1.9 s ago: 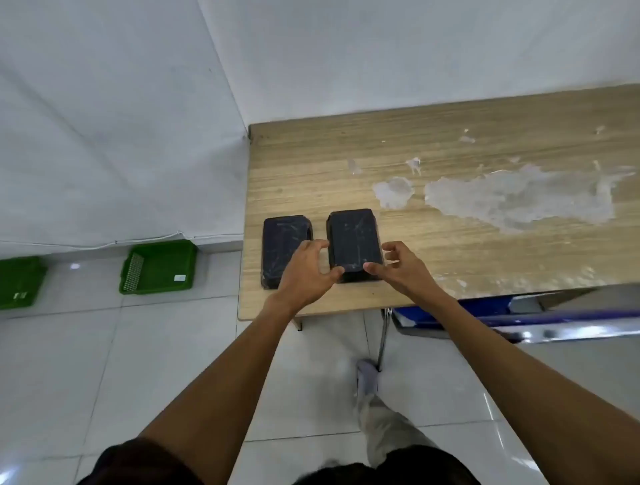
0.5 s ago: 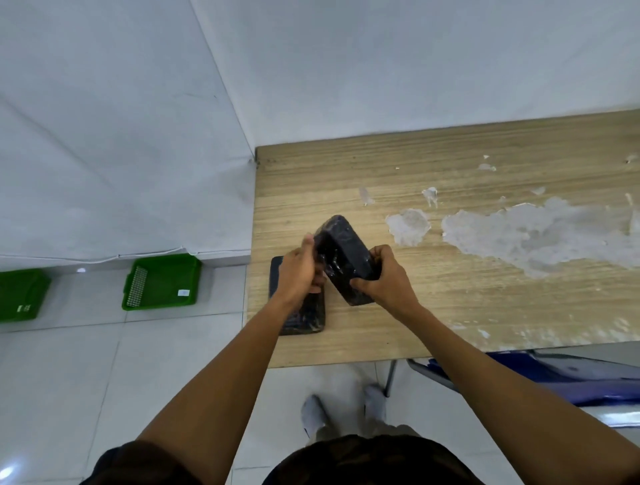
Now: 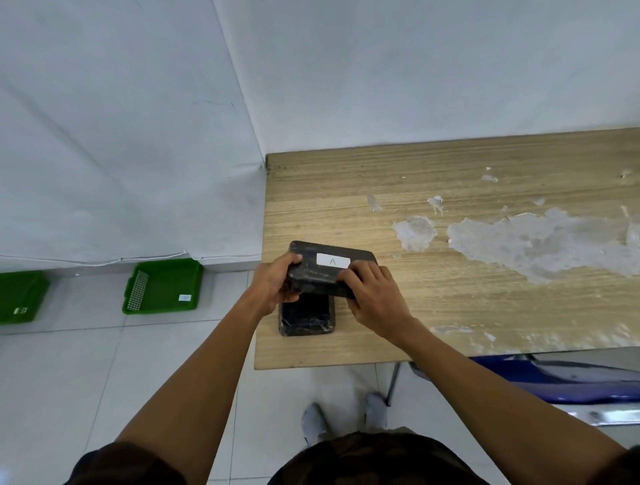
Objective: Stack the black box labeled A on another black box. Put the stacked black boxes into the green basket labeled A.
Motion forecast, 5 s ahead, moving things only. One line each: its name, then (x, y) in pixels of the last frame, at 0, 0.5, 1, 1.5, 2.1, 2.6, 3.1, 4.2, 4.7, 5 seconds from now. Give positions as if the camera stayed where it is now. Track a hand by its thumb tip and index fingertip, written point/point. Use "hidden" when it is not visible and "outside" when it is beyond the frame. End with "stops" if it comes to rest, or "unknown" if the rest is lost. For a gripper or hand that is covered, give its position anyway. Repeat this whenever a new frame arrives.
black box labeled A: (332, 269) (310, 290) (304, 289) (300, 288) (282, 307) (215, 387) outside outside outside outside
left hand: (303, 258)/(300, 267) (276, 286)/(281, 295) (275, 287)/(276, 295) (262, 281)/(271, 295) (217, 318)/(187, 286) (131, 438)/(80, 403) outside outside outside outside
right hand: (352, 299)/(344, 279) (337, 333)/(328, 315) (314, 325)/(319, 257) (315, 321)/(312, 256) (300, 341)/(290, 268) (248, 424)/(221, 337) outside/(29, 484) outside outside outside

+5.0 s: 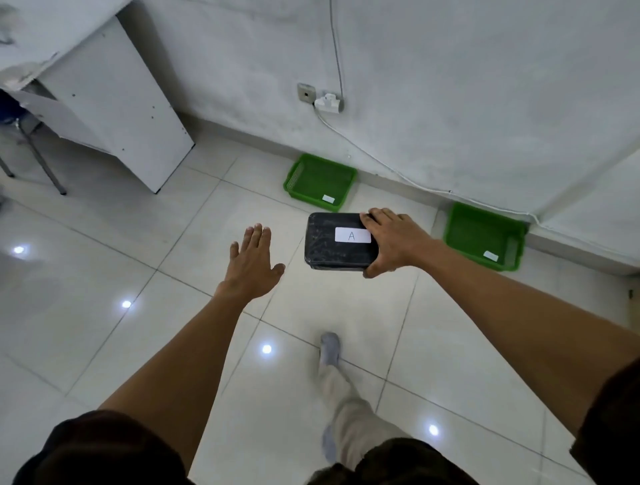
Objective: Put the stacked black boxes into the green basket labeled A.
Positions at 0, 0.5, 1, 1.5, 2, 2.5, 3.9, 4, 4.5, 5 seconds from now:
black box labeled A: (346, 241) (298, 174) (292, 156) (316, 177) (328, 183) (328, 182) (332, 183) stops
left hand: (281, 262)/(263, 224) (251, 174)/(242, 149) (259, 157)/(261, 139) (288, 182)/(290, 168) (309, 197)/(308, 178) (306, 186)/(305, 172) (295, 180)/(295, 162) stops
right hand: (362, 272)/(361, 212) (302, 194)/(313, 156) (291, 171)/(308, 145) (316, 189)/(328, 168) (327, 195)/(336, 174) (327, 193)/(336, 173) (329, 194)/(339, 178) stops

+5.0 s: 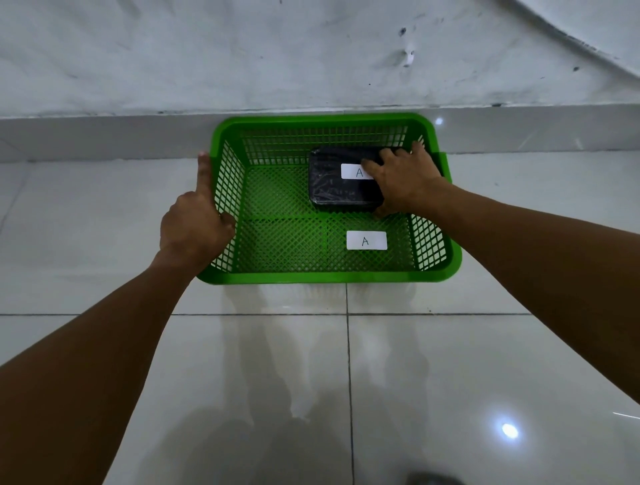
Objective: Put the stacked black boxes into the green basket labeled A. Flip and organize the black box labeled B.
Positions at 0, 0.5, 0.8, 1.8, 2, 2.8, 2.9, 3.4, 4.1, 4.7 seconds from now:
left hand: (227, 217)/(197, 151) (246, 213)/(202, 150) (255, 211)/(203, 136) unknown
right hand: (372, 219)/(364, 159) (367, 220)/(362, 144) (371, 220)/(383, 139) unknown

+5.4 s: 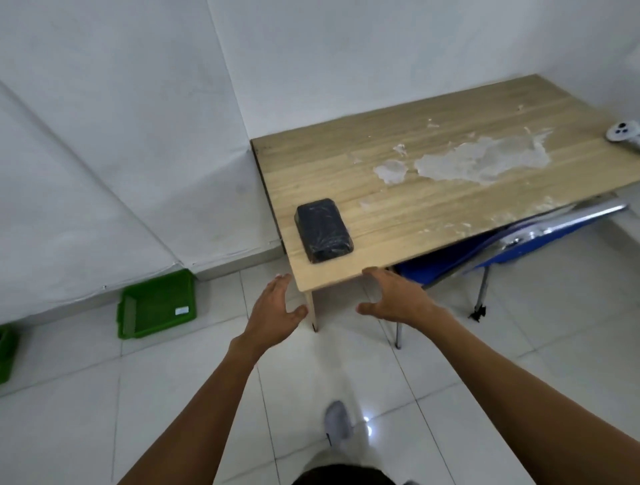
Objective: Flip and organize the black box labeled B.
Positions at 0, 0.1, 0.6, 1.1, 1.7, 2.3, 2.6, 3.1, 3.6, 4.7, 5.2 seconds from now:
black box labeled B: (323, 230) (323, 230) (323, 228) (325, 232) (323, 206) (334, 233) (335, 238) stops
left hand: (308, 306)/(290, 272) (311, 286)/(293, 255) (332, 241)/(315, 229) (339, 236)/(315, 226) (289, 181)/(308, 202) (312, 233)/(314, 246) (311, 238)/(307, 252) (339, 241)/(332, 252) (364, 237)/(317, 229) (344, 264)/(315, 217) (342, 257)/(316, 214)
right hand: (355, 307)/(363, 268) (353, 285)/(362, 254) (349, 234)/(357, 229) (338, 232)/(344, 233) (347, 207)/(341, 189) (364, 242)/(352, 231) (358, 241)/(353, 230) (347, 230)/(340, 215) (360, 232)/(363, 230) (366, 234)/(365, 223) (366, 235)/(366, 219)

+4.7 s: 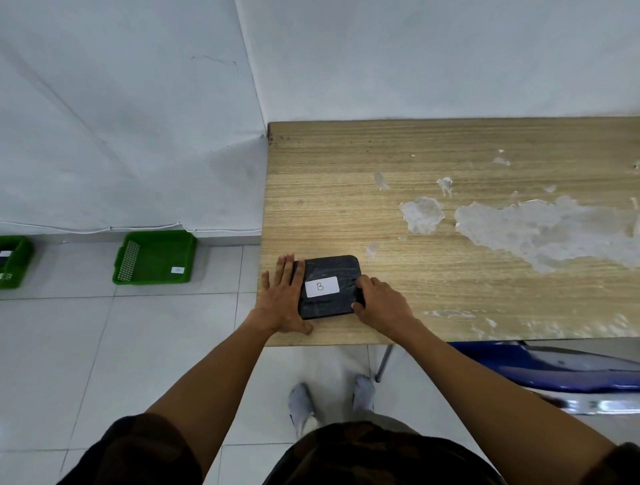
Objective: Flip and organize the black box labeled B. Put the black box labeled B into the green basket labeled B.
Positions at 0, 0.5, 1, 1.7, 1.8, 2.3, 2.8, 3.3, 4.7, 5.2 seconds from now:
black box labeled B: (326, 286) (327, 284) (318, 281) (164, 378) (112, 434) outside outside outside (148, 253) (172, 250)
left hand: (314, 328)/(300, 257) (315, 320)/(302, 254) (307, 319)/(289, 254) (165, 427)/(116, 339) (117, 484)/(58, 391) outside outside outside (142, 269)/(142, 239) (169, 265)/(168, 240)
right hand: (353, 302)/(359, 283) (352, 303)/(362, 279) (352, 320)/(361, 272) (246, 390)/(256, 321) (209, 429)/(219, 353) outside/(91, 416) (19, 417)/(41, 350) outside/(23, 304) (159, 268)/(169, 250) (174, 258)/(185, 242)

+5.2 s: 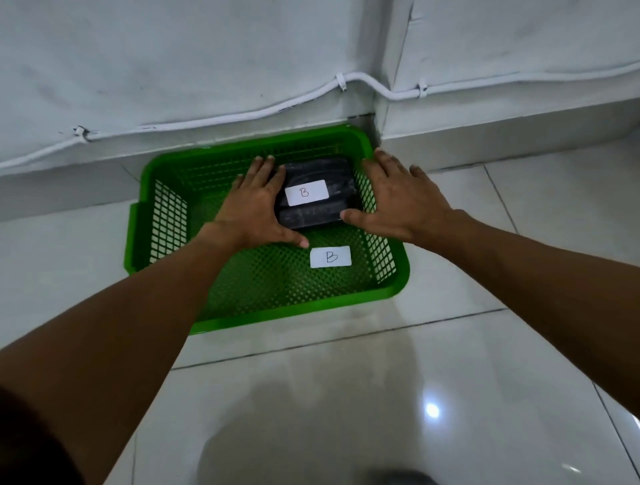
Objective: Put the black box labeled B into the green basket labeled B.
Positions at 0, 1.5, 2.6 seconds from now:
left hand: (306, 245)/(282, 165) (314, 230)/(288, 169) (301, 223)/(269, 160)
right hand: (340, 213)/(362, 154) (375, 237)/(364, 186) (348, 230)/(351, 166)

